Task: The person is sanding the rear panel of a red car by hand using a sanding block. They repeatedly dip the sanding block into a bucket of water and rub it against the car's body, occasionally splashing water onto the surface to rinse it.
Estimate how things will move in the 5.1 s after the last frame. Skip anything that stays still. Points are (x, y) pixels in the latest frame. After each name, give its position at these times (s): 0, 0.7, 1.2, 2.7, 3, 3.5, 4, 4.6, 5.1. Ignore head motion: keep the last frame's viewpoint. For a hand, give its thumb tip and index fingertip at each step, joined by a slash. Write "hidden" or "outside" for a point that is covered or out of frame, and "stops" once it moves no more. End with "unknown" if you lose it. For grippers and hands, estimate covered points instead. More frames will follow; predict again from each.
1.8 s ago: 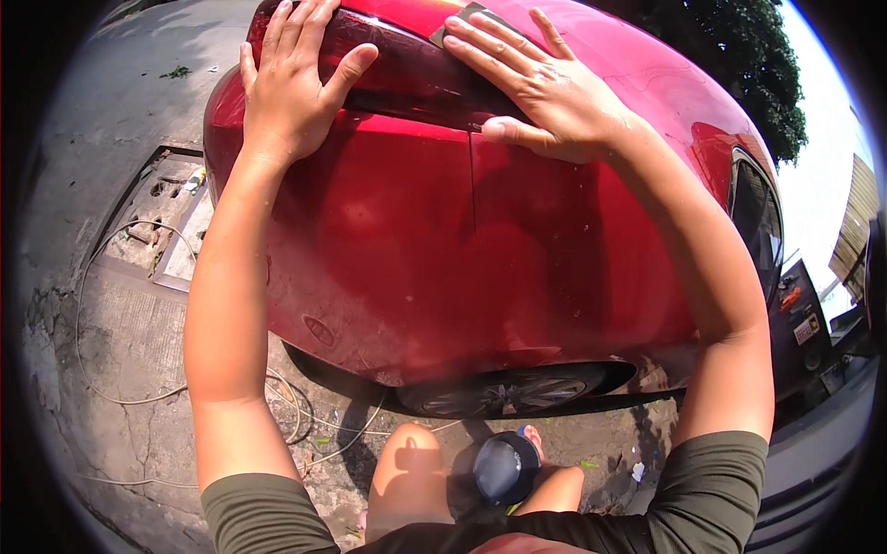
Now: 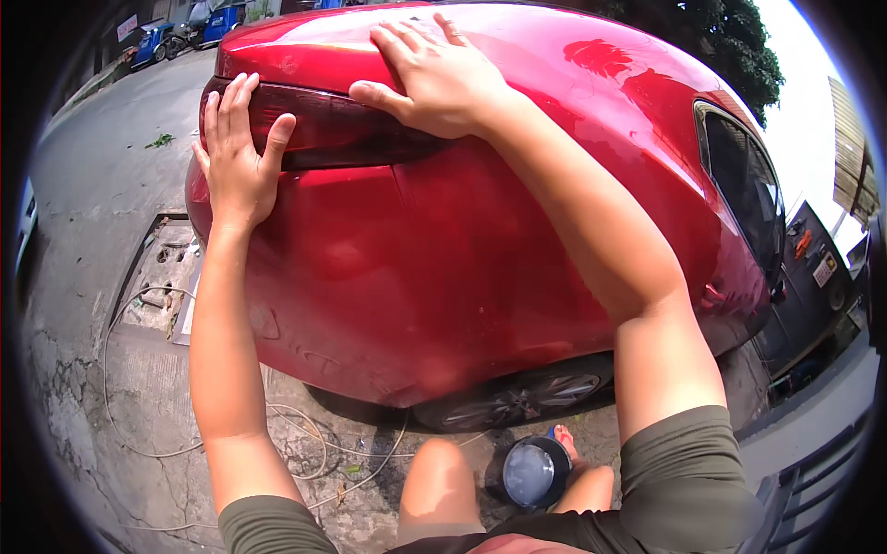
gray-green sanding pad: hidden (649, 139) (591, 101) (446, 67) (573, 110) (482, 95) (503, 241) (547, 197) (601, 177)
left hand: (295, 122)/(254, 76) (260, 113)/(224, 72) (270, 116)/(237, 75) (314, 52)/(303, 29) (327, 44)/(320, 21) (328, 47)/(332, 18) (326, 39)/(324, 20) (296, 45)/(303, 19) (321, 62)/(276, 24)
right hand: (359, 95)/(379, 30) (612, 145)/(645, 123) (497, 93)/(566, 59) (394, 111)/(415, 47) (534, 134)/(553, 85) (421, 169)/(446, 70) (458, 312)/(460, 203) (487, 283)/(516, 176) (576, 190)/(597, 152)

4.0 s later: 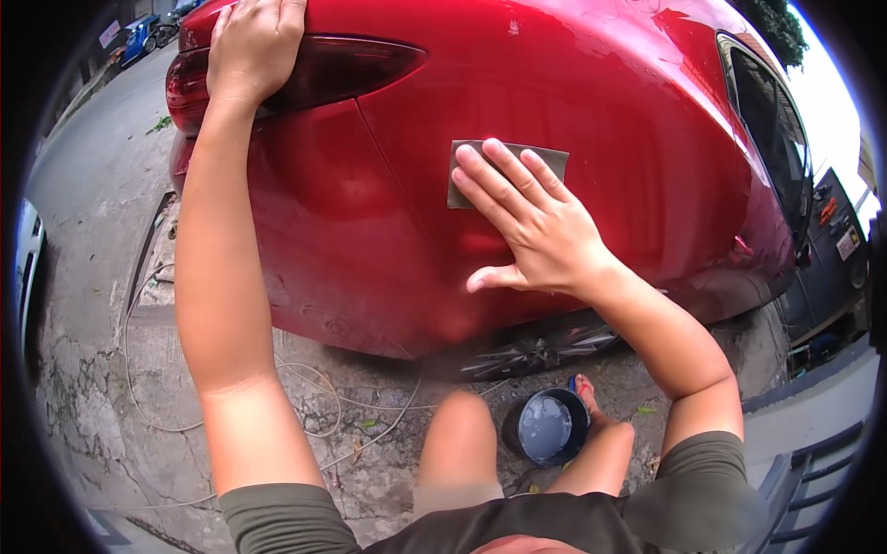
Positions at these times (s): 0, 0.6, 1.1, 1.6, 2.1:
gray-green sanding pad: (507, 176) (558, 128) (622, 109) (621, 355) (573, 428)
left hand: outside (270, 6)/outside (299, 16)/outside (703, 220)/(720, 172) (494, 282)/(479, 220)
right hand: (461, 257)/(455, 137) (494, 224)/(520, 105) (593, 122)/(615, 81) (641, 353)/(632, 344) (572, 435)/(576, 417)

